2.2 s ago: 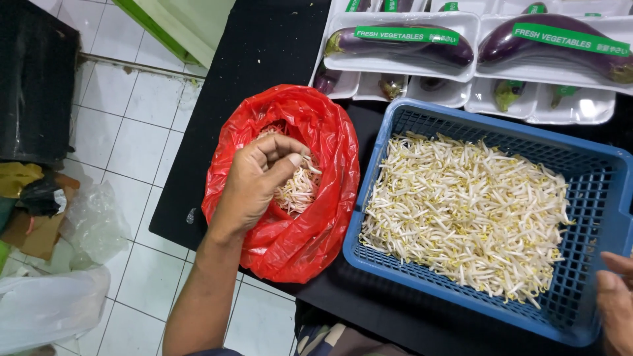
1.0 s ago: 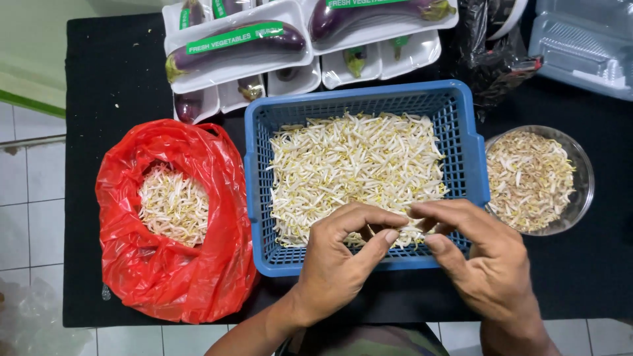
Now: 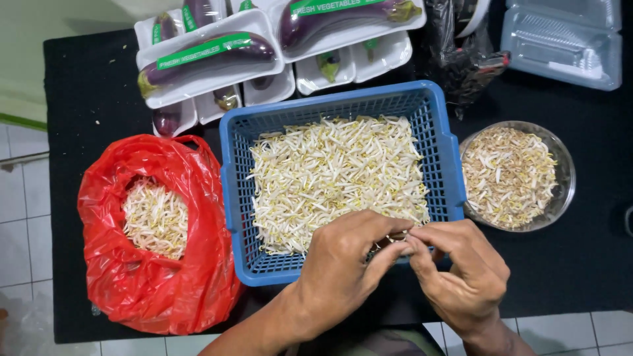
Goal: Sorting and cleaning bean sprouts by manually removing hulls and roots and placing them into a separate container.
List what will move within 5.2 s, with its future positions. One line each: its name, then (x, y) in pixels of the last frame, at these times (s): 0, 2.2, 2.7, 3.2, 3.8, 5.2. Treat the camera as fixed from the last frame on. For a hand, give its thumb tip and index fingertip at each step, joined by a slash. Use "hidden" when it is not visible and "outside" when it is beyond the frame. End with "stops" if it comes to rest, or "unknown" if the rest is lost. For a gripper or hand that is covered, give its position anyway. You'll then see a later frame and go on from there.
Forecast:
small bunch of bean sprouts: hidden (134, 197) (294, 248) (320, 233) hidden hidden
left hand: (411, 245)/(406, 225) (139, 200)/(138, 168) (281, 252)/(319, 194) (332, 233)/(347, 199) (315, 196)/(330, 164) (324, 200)/(356, 191)

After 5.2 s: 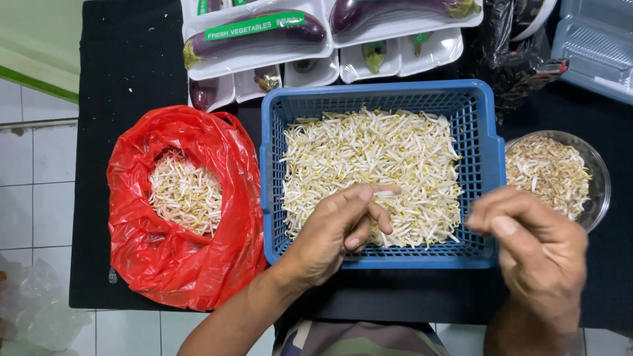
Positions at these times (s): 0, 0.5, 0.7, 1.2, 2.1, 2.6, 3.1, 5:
small bunch of bean sprouts: hidden (375, 220) (372, 224) (400, 226) (375, 221) (400, 227) (399, 221) hidden
left hand: (371, 194)/(400, 188) (359, 172)/(401, 179) (356, 174)/(401, 179) (394, 221)/(401, 221) (331, 171)/(378, 153) (395, 230)/(396, 218) (399, 225)/(398, 218) (205, 181)/(204, 180)
right hand: (498, 221)/(481, 228) (408, 230)/(401, 204) (390, 221)/(382, 206) (407, 232)/(405, 225) (388, 237)/(394, 224) (404, 226)/(399, 226) (401, 227)/(406, 220) unknown

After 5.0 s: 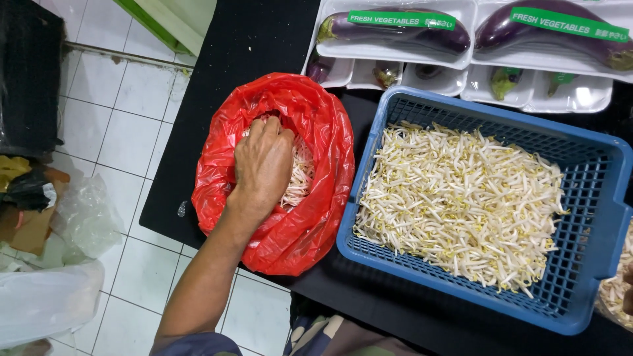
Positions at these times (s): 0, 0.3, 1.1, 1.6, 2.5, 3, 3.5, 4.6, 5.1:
pinch of bean sprouts: hidden (282, 142) (456, 249) (517, 271) hidden hidden hidden hidden hidden
left hand: (286, 151)/(285, 149) (281, 143)/(284, 139) (449, 250)/(459, 241) (520, 274)/(514, 268) (308, 155)/(325, 141) (286, 141)/(286, 137) (344, 171)/(346, 154) (374, 175)/(388, 164) (283, 144)/(287, 138)

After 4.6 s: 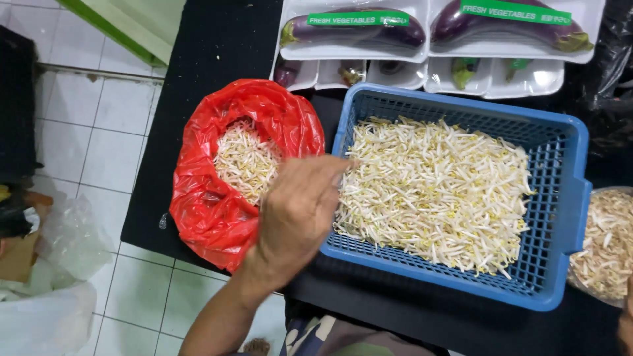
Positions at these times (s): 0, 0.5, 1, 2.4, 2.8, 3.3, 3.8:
pinch of bean sprouts: hidden hidden hidden (235, 166) (244, 170) (412, 248) (463, 260)
left hand: (338, 175)/(352, 163) (258, 151)/(261, 145) (242, 146)/(236, 140) (251, 165)/(251, 162) (260, 171)/(255, 155) (398, 249)/(393, 230) (467, 263)/(465, 252)

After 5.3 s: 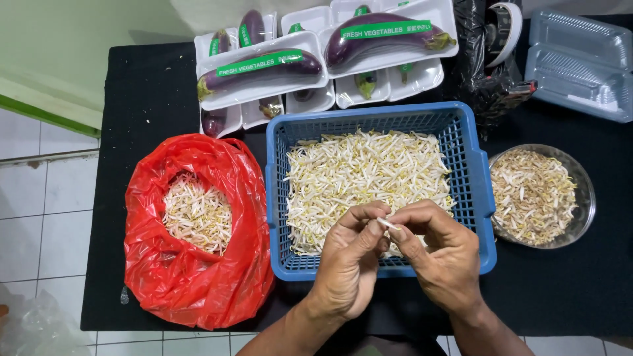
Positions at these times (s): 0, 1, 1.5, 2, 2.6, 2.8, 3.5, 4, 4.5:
bean sprout: hidden hidden hidden hidden hidden hidden hidden (190, 209) (311, 244)
left hand: (381, 224)/(380, 216) (349, 208)/(367, 183) (216, 213)/(205, 192) (217, 204)/(212, 194) (270, 210)/(275, 195) (318, 215)/(315, 197) (224, 219)/(214, 218) (188, 205)/(196, 203) (309, 235)/(317, 229)
right hand: (395, 232)/(391, 222) (551, 204)/(561, 199) (546, 187)/(531, 170) (521, 187)/(519, 160) (385, 208)/(379, 186) (363, 218)/(355, 188) (432, 196)/(425, 160) (414, 200)/(404, 168) (352, 231)/(333, 196)

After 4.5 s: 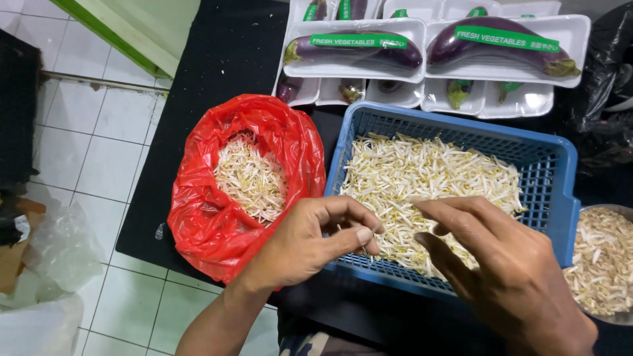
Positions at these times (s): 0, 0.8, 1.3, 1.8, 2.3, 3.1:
red plastic bag: (247, 188) (247, 188) (247, 188) (252, 196) (255, 205) (249, 207)
bean sprout: (372, 242) (428, 271) hidden hidden hidden hidden
left hand: (374, 233)/(381, 229) (418, 272)/(424, 269) (250, 186)/(270, 171) (262, 212)/(250, 194) (243, 213)/(231, 185) (283, 207)/(280, 196)
right hand: (421, 243)/(414, 202) (437, 281)/(437, 273) unknown

